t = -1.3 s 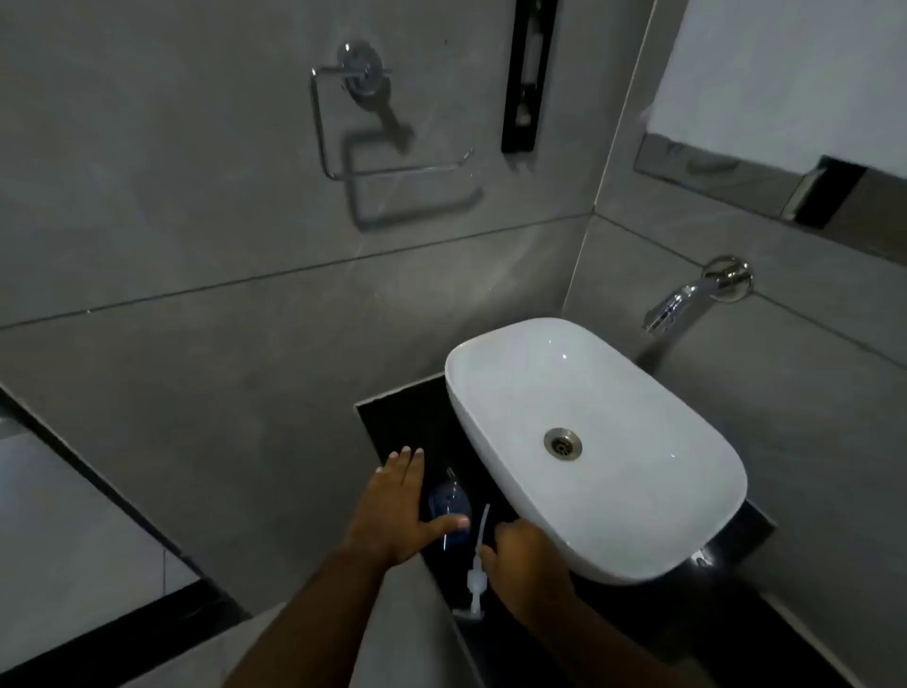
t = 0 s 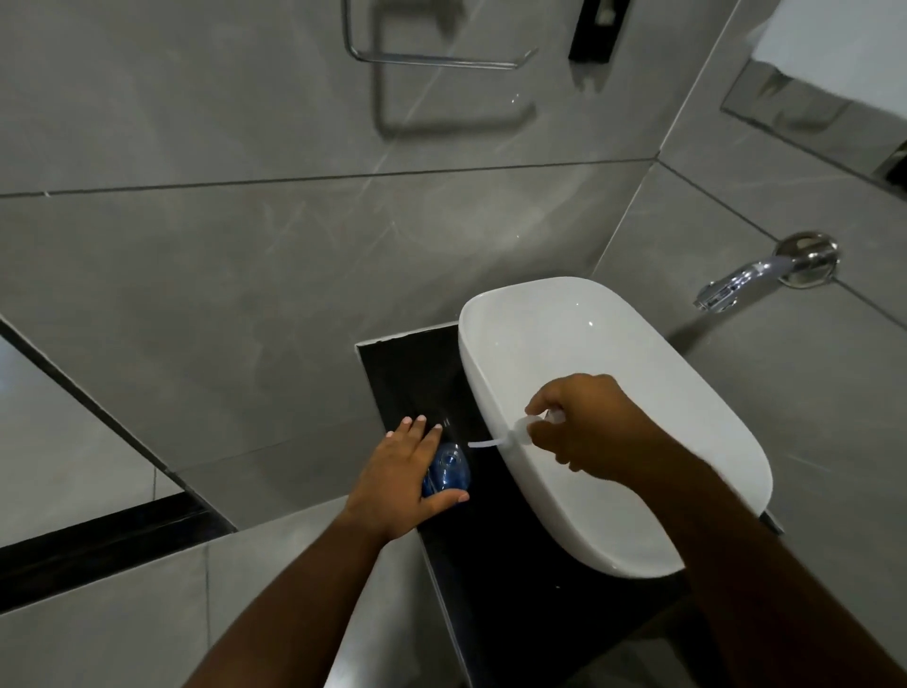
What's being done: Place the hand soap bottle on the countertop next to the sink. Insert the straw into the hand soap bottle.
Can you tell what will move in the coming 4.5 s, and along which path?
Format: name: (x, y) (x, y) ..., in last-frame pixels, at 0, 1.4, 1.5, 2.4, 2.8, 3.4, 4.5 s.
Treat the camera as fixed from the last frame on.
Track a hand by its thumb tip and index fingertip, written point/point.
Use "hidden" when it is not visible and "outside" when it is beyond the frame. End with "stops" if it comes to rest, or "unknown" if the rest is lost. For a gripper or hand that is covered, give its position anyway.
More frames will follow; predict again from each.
white soap pump with straw: (536, 424) (454, 453) (454, 458) (456, 452) (453, 455) (449, 453) (457, 457)
right hand: (528, 422)/(528, 412) (447, 463)/(450, 445) (453, 467)/(445, 443) (455, 459)/(463, 450) (461, 463)/(461, 457) (461, 457)/(451, 440) (452, 465)/(453, 441)

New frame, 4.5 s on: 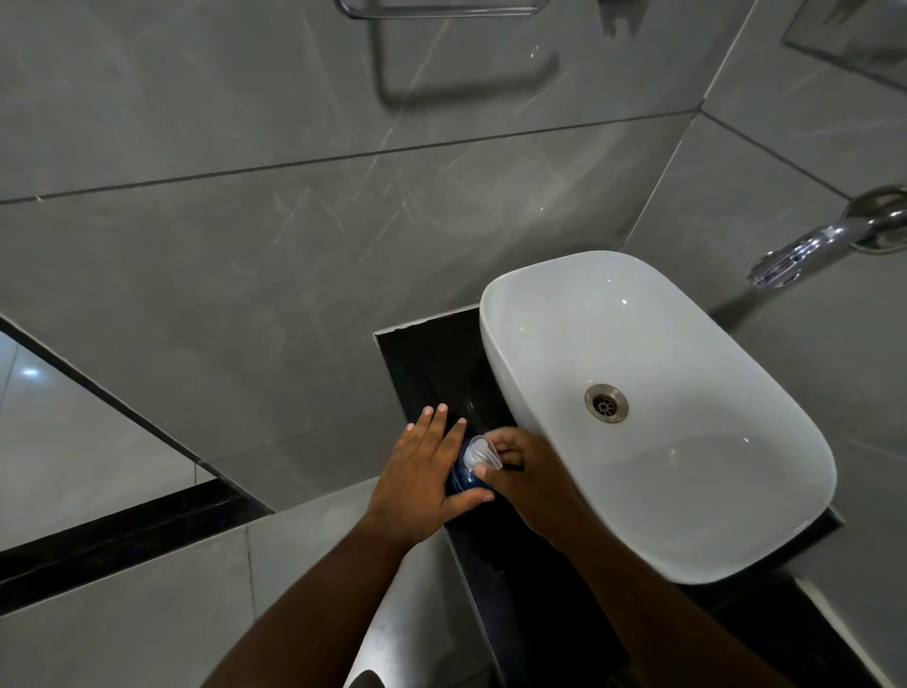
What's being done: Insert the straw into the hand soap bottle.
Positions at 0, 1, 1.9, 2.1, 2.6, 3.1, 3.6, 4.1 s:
right hand: (477, 465)/(478, 439) (472, 462)/(469, 444) (472, 461)/(470, 441) (499, 441)/(483, 408) (492, 464)/(468, 441) (478, 460)/(473, 432) (466, 461)/(462, 438) (470, 459)/(477, 447)

